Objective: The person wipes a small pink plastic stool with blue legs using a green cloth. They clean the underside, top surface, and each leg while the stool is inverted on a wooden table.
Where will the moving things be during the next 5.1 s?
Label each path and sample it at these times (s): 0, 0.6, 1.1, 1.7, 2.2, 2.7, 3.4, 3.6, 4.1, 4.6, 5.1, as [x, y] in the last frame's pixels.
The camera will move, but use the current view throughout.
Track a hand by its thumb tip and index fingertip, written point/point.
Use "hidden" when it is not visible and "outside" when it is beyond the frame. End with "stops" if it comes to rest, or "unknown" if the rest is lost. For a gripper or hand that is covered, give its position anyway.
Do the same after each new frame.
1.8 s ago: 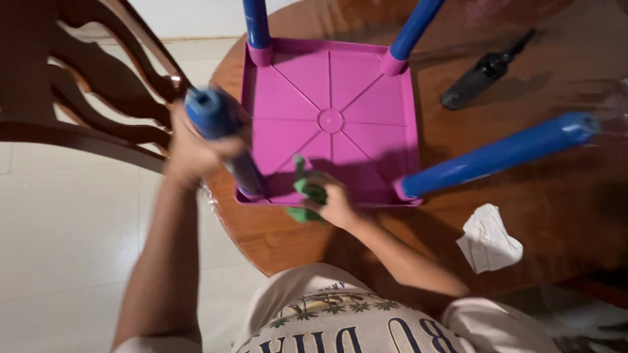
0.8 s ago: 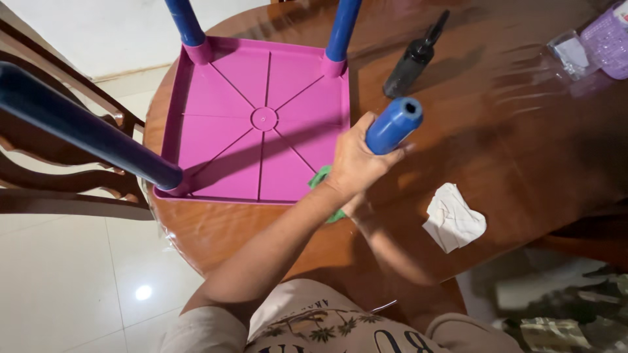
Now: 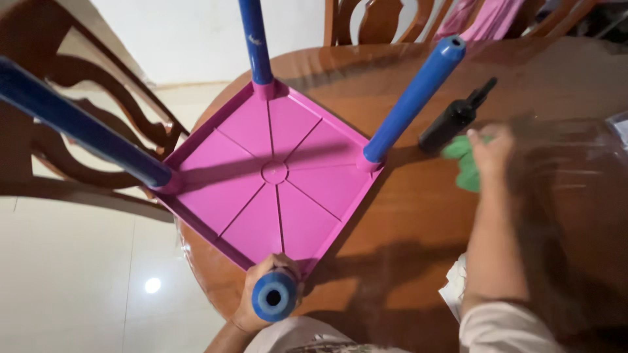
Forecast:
pink plastic stool with blue legs: [274, 172] [300, 173] [296, 173] [282, 186] [309, 168] [300, 175] [283, 163] [295, 162] [272, 152] [246, 149] [256, 87]
green cloth: [464, 162] [489, 177] [531, 240] [397, 185] [385, 251] [284, 255] [268, 234] [264, 228] [218, 233] [195, 188] [235, 178]
black spray bottle: [453, 120] [507, 148] [532, 203] [514, 205] stops
left hand: [306, 295]/[292, 281] [311, 293]/[302, 278] [319, 298]/[315, 282] [271, 323]/[269, 298] [244, 239]/[235, 218] [239, 243]/[235, 227] [232, 121]/[206, 83] [179, 117]/[156, 78] [250, 197]/[256, 193] [302, 212]/[337, 219] [260, 214]/[293, 210]
right hand: [469, 135]/[487, 134] [509, 151]/[532, 134] [536, 207]/[588, 170] [397, 167]/[405, 154] [387, 250]/[409, 228] [289, 267]/[279, 253] [271, 239]/[255, 212] [267, 238]/[250, 217] [210, 229]/[196, 188] [168, 169]/[174, 128] [215, 131]/[223, 115]

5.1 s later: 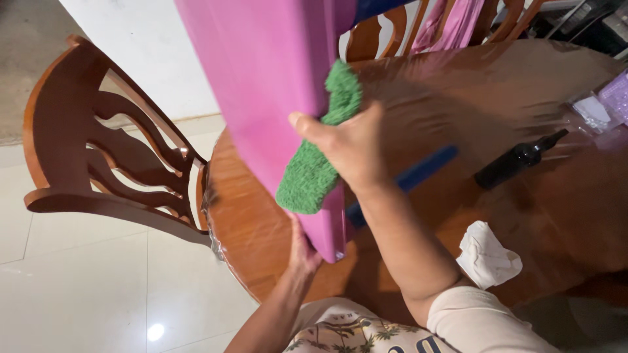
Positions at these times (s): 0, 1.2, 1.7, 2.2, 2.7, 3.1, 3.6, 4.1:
pink plastic stool with blue legs: [285, 93] [365, 78] [376, 101] [372, 93] [373, 105] [355, 104] [361, 104] [354, 100]
green cloth: [316, 152] [465, 141] [583, 204] [307, 156] [328, 48] [353, 95] [268, 46] [412, 98]
left hand: [291, 213]/[319, 205] [286, 157]/[273, 142] [271, 174]/[264, 151] [265, 179]/[263, 150] [272, 175]/[269, 153] [267, 178]/[262, 157] [269, 182]/[261, 157] [263, 171]/[261, 162]
right hand: [296, 116]/[303, 102] [504, 111]/[496, 109] [596, 144]/[598, 127] [324, 177]/[283, 148] [296, 36]/[307, 11] [330, 71]/[318, 69] [218, 53]/[212, 41] [398, 75]/[397, 70]

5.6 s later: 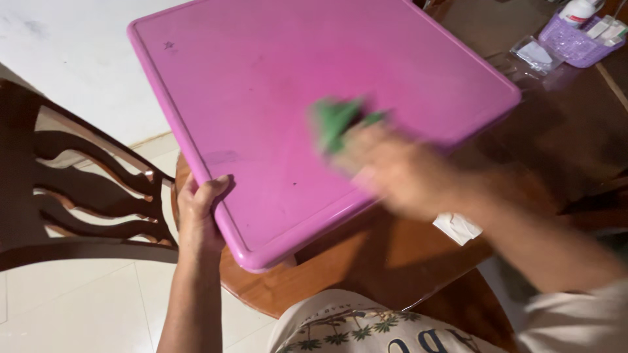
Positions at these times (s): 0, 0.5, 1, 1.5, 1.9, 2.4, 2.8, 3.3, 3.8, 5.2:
pink plastic stool with blue legs: [309, 98] [314, 99] [312, 60] [311, 37] [291, 56] [298, 65] [289, 62] [288, 69] [269, 69] [307, 58]
green cloth: [341, 126] [444, 75] [459, 84] [378, 115] [438, 114] [370, 101] [397, 48] [354, 88] [273, 40] [493, 120]
left hand: [223, 181]/[224, 165] [218, 185]/[221, 167] [161, 107]/[148, 99] [303, 174]/[302, 154] [274, 175]/[263, 156] [278, 179]/[257, 162] [276, 180]/[254, 161] [287, 184]/[260, 167] [274, 183]/[251, 168] [171, 155]/[186, 139]
right hand: [372, 167]/[347, 151] [417, 50]/[421, 19] [456, 52]/[454, 56] [420, 99]/[408, 91] [398, 149]/[411, 119] [405, 108]/[386, 92] [389, 50]/[385, 41] [306, 75]/[288, 54] [235, 27]/[231, 11] [472, 58]/[461, 66]

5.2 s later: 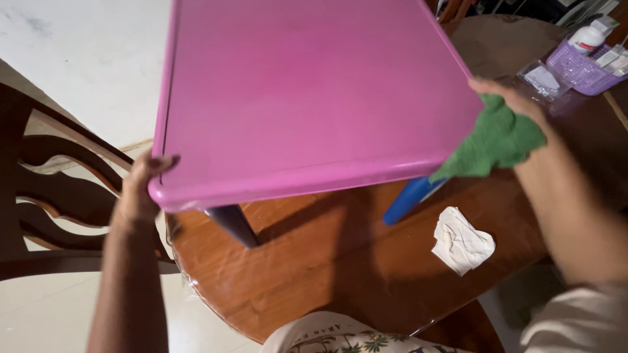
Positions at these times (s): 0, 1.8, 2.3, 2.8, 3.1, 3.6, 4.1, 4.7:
pink plastic stool with blue legs: [309, 74] [318, 85] [316, 89] [307, 93] [312, 87] [319, 91] [331, 90] [315, 92]
green cloth: [491, 140] hidden [414, 53] [367, 26] [256, 83] [352, 1] [206, 76] [397, 33]
left hand: [171, 164]/[186, 147] [338, 212]/[337, 188] [346, 230]/[350, 203] [332, 236]/[344, 209] [330, 239]/[344, 210] [336, 238]/[352, 209] [343, 240]/[357, 213] [337, 234]/[346, 205]

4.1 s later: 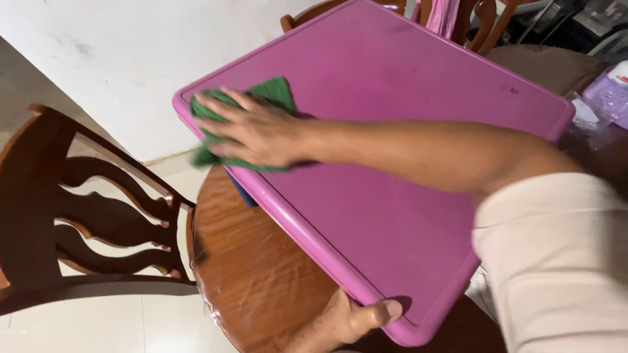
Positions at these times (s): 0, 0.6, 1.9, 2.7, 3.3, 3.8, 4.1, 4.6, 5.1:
pink plastic stool with blue legs: [378, 142] [362, 143] [374, 121] [360, 127] [358, 130] [271, 153] [250, 149] [296, 199] [329, 199]
green cloth: [250, 123] [445, 82] [469, 267] [443, 258] [513, 147] [451, 88] [328, 133] [294, 230] [327, 270]
left hand: [393, 308]/[402, 271] [384, 298]/[388, 259] [362, 278]/[366, 248] [347, 279]/[353, 248] [364, 280]/[362, 240] [143, 256]/[171, 230] [239, 229]/[258, 216] [145, 224]/[178, 182] [301, 291]/[266, 257]
right hand: [213, 153]/[199, 121] [391, 72]/[385, 42] [456, 293]/[485, 244] [442, 288]/[444, 253] [513, 125]/[508, 106] [429, 68]/[421, 25] [315, 146]/[312, 52] [292, 249]/[282, 223] [342, 288]/[328, 278]

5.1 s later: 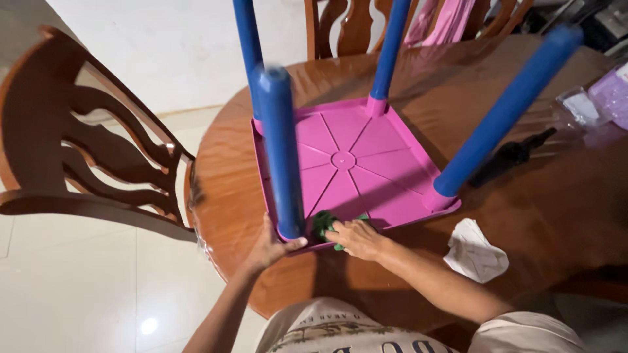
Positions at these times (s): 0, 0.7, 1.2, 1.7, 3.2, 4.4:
pink plastic stool with blue legs: [342, 161] [334, 174] [322, 172] [306, 163] [314, 155] [336, 179]
green cloth: [329, 227] [322, 205] [374, 178] [283, 156] [300, 137] [276, 185]
left hand: [304, 239]/[273, 206] [323, 240]/[313, 211] [304, 247]/[293, 231] [295, 256]/[278, 234] [280, 264]/[276, 236] [269, 223]/[257, 206]
right hand: [340, 246]/[329, 235] [309, 233]/[306, 212] [368, 185]/[375, 166] [293, 170]/[286, 167] [322, 147]/[311, 144] [272, 208]/[257, 194]

